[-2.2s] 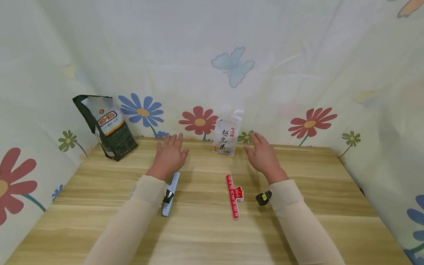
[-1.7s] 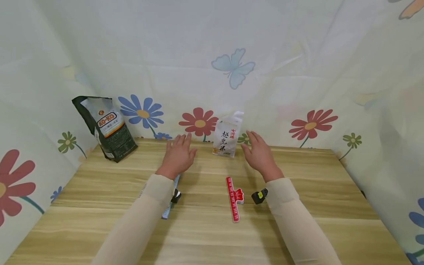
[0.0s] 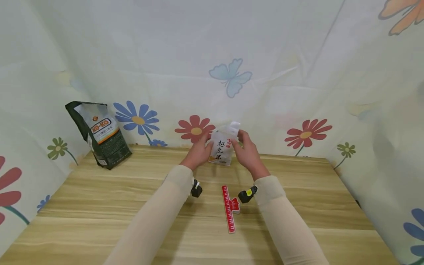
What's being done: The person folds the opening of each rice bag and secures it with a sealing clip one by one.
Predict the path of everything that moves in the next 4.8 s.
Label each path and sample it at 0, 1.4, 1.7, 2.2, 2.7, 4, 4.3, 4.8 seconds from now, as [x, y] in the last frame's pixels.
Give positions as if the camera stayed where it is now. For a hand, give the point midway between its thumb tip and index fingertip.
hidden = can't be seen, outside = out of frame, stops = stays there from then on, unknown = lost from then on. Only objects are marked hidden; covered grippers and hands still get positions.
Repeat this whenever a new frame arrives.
small white rice bag: [223, 145] [212, 161] [208, 168] [206, 175] stops
left hand: [208, 135] [201, 147] [196, 152] [194, 161] [193, 156] [198, 163] [198, 163] [195, 165]
right hand: [230, 134] [221, 144] [217, 149] [214, 156] [209, 150] [203, 157] stops

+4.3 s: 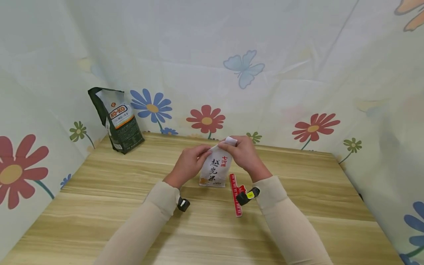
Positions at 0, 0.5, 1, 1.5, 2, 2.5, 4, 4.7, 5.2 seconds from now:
light blue sealing clip: [177, 190] [177, 190] [177, 190] [177, 190] [177, 190] [177, 190] [174, 183] [172, 175] [174, 167]
left hand: [210, 151] [206, 153] [206, 154] [206, 155] [186, 163] [168, 178] [172, 176] [171, 170] [171, 162]

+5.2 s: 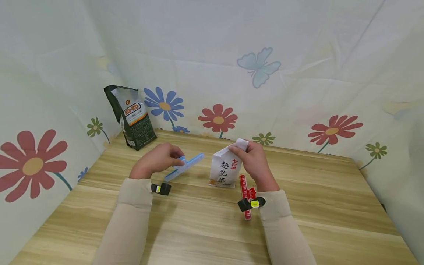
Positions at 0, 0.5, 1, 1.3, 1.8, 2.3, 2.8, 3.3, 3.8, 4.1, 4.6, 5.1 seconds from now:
small white rice bag: [225, 166] [225, 166] [226, 167] [226, 167] [224, 168] [219, 172] stops
light blue sealing clip: [184, 166] [191, 163] [194, 163] [196, 164] [198, 165] [199, 165] [201, 165] [202, 165] [204, 164] [205, 164] [206, 163] [208, 162]
left hand: [181, 161] [185, 158] [186, 158] [189, 159] [190, 160] [192, 160] [194, 160] [195, 160] [197, 159] [197, 159] stops

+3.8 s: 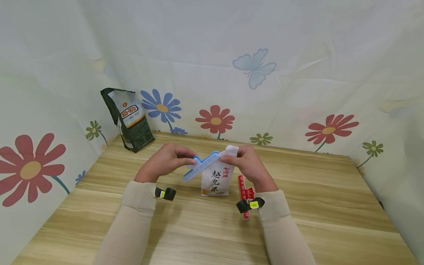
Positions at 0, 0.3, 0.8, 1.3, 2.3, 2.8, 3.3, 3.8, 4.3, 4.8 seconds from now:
light blue sealing clip: [201, 165] [202, 165] [204, 163] [205, 162] [207, 162] [209, 162] [212, 162] [214, 161] [215, 157] [179, 142]
left hand: [194, 160] [194, 160] [196, 159] [197, 159] [199, 159] [200, 158] [202, 158] [203, 158] [206, 154] [206, 168]
right hand: [216, 157] [215, 157] [215, 158] [214, 159] [213, 162] [213, 163] [212, 164] [212, 165] [213, 161] [215, 165]

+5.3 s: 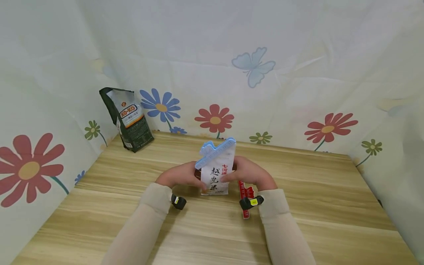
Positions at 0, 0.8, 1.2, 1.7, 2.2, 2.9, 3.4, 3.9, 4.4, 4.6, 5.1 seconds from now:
small white rice bag: [217, 170] [206, 153] [190, 154] [177, 160] [176, 160] [176, 160] [174, 161] [173, 163] stops
left hand: [206, 180] [195, 157] [178, 151] [166, 156] [165, 157] [163, 156] [154, 146] [134, 131] [120, 121] [117, 118] [116, 111]
right hand: [215, 173] [210, 150] [192, 151] [179, 155] [179, 157] [183, 156] [181, 147] [170, 138] [163, 133] [161, 131] [153, 124]

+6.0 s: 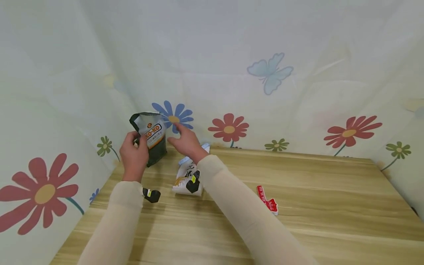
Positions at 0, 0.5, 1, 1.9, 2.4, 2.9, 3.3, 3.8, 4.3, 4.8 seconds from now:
dark green KO-KO rice bag: [151, 138] [158, 143] [153, 147] [142, 166] [146, 167] [158, 167] [183, 168] [208, 168] [223, 169] [234, 172]
left hand: [141, 134] [150, 145] [140, 145] [122, 153] [126, 149] [136, 146] [163, 148] [187, 149] [204, 150] [216, 154]
right hand: [169, 130] [168, 127] [163, 131] [152, 142] [160, 142] [172, 138] [195, 139] [218, 142] [234, 144] [243, 148]

